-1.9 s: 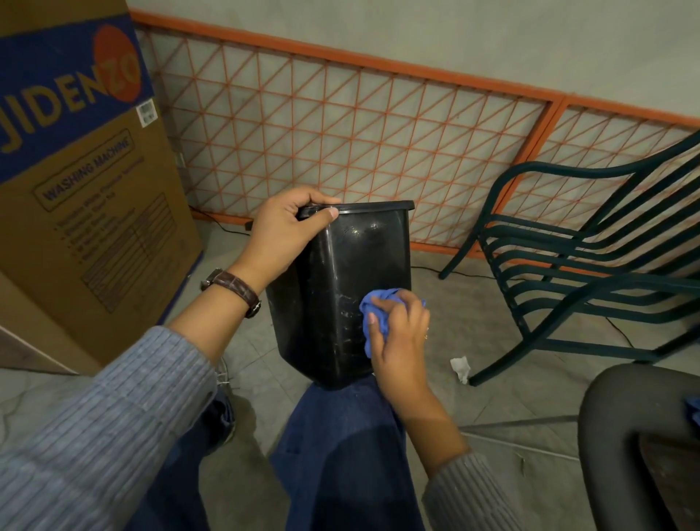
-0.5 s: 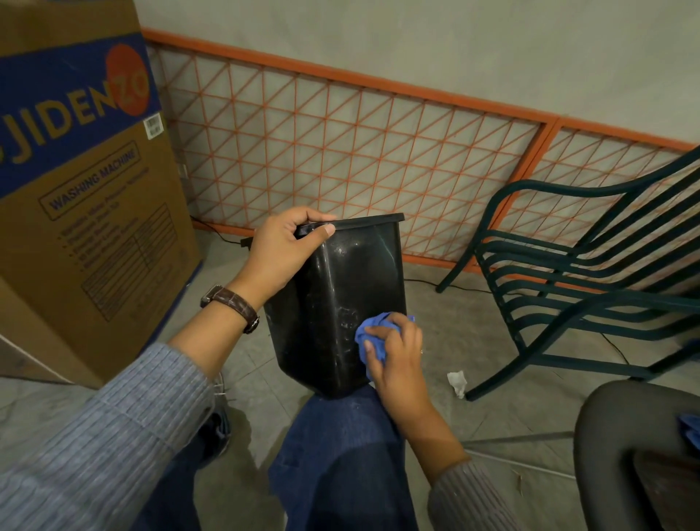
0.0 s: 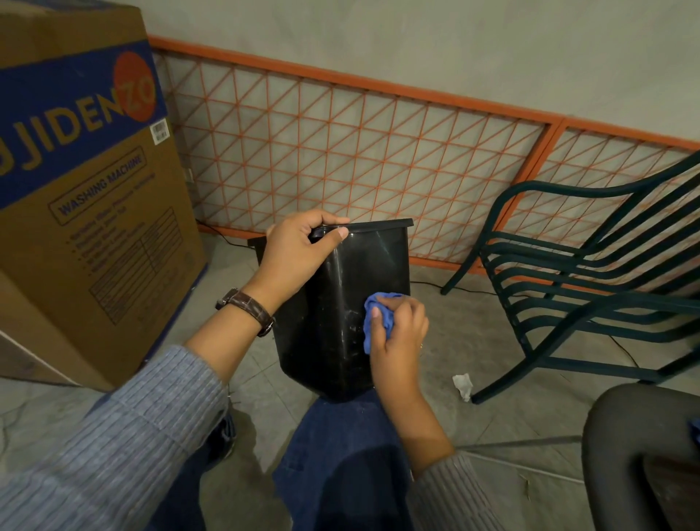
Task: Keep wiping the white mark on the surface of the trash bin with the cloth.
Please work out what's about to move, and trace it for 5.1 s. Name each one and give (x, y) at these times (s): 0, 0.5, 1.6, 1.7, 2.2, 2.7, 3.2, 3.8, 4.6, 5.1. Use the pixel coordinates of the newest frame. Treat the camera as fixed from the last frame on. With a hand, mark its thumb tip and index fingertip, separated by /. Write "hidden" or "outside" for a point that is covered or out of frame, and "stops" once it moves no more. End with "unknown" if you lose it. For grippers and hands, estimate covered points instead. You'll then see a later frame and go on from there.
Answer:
black plastic trash bin: (335, 309) (332, 305) (339, 307) (337, 307) (334, 307) (326, 305) (353, 317) (337, 316) stops
blue cleaning cloth: (381, 315) (354, 320) (378, 351) (386, 342) (389, 320) (374, 318) (420, 295) (426, 300) (393, 283) (385, 317)
left hand: (344, 228)/(351, 217) (339, 229)/(345, 221) (341, 228)/(345, 220) (341, 228)/(345, 218) (334, 230)/(339, 220) (344, 228)/(351, 214) (380, 249)/(380, 245) (352, 227)/(368, 207) (359, 229)/(367, 213) (344, 231)/(353, 214)
right hand: (375, 309)/(376, 302) (338, 331)/(338, 320) (359, 371)/(366, 365) (373, 343)/(375, 341) (379, 311)/(379, 309) (368, 305)/(367, 295) (420, 279)/(408, 234) (414, 298)/(430, 276) (370, 295)/(373, 271) (362, 332)/(363, 311)

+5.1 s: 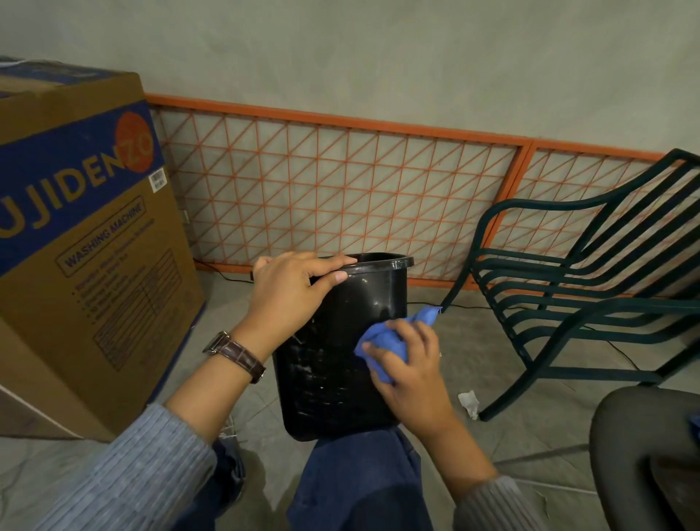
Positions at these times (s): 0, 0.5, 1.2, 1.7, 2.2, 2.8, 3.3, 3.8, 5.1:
blue cleaning cloth: (387, 342) (401, 335) (384, 379) (393, 392) (370, 384) (365, 355) (356, 362) (370, 338) (414, 302)
left hand: (343, 266)/(349, 249) (348, 265)/(353, 250) (340, 261)/(344, 248) (332, 260)/(337, 247) (337, 260)/(344, 247) (339, 262)/(344, 250) (332, 263)/(340, 249) (332, 264)/(344, 248) (351, 268)/(366, 257)
right hand: (367, 358)/(365, 338) (386, 336)/(390, 320) (371, 402)/(365, 380) (379, 410)/(370, 392) (364, 420)/(343, 412) (348, 380)/(341, 360) (338, 387)/(332, 370) (357, 355)/(354, 340) (403, 296)/(420, 267)

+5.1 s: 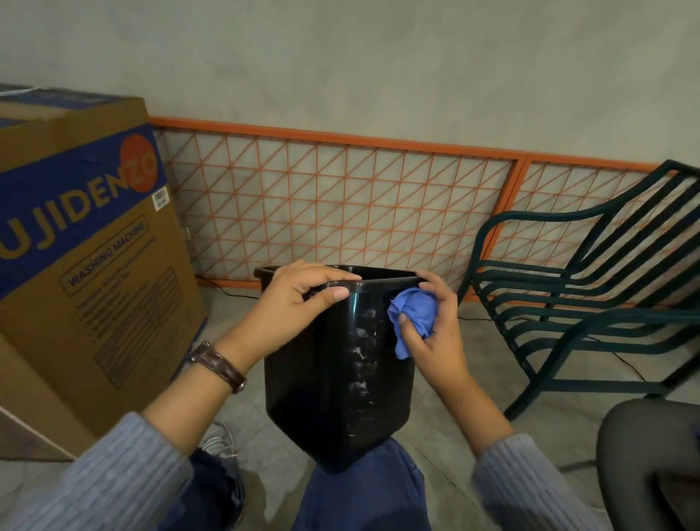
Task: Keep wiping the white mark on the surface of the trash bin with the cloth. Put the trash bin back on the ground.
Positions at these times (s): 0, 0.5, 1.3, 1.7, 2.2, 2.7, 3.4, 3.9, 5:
black plastic trash bin: (340, 359) (339, 363) (330, 360) (335, 360) (332, 357) (333, 359) (329, 355) (331, 368) (303, 346)
blue cleaning cloth: (412, 317) (385, 323) (381, 339) (362, 334) (360, 384) (377, 413) (386, 410) (417, 379) (372, 349)
left hand: (348, 286)/(363, 275) (361, 284)/(366, 273) (368, 295)/(372, 280) (357, 285)/(358, 272) (342, 285)/(350, 274) (337, 287)/(343, 275) (324, 287)/(330, 276) (340, 329)/(343, 288) (329, 379)/(334, 361)
right hand: (401, 312)/(417, 283) (375, 320)/(367, 311) (369, 338)/(366, 329) (352, 335)/(347, 330) (350, 388)/(344, 373) (361, 401)/(367, 413) (372, 404)/(380, 418) (409, 360)/(413, 367) (364, 333)/(371, 337)

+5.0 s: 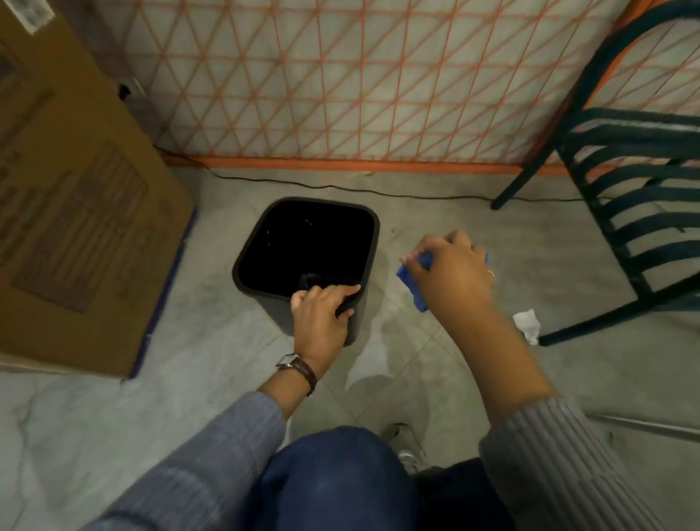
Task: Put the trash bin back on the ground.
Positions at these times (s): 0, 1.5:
black plastic trash bin: (307, 263) (328, 305)
blue cleaning cloth: (418, 278) (418, 313)
left hand: (349, 312)/(355, 286) (383, 226)/(386, 211)
right hand: (405, 252)/(417, 255) (408, 296)/(416, 298)

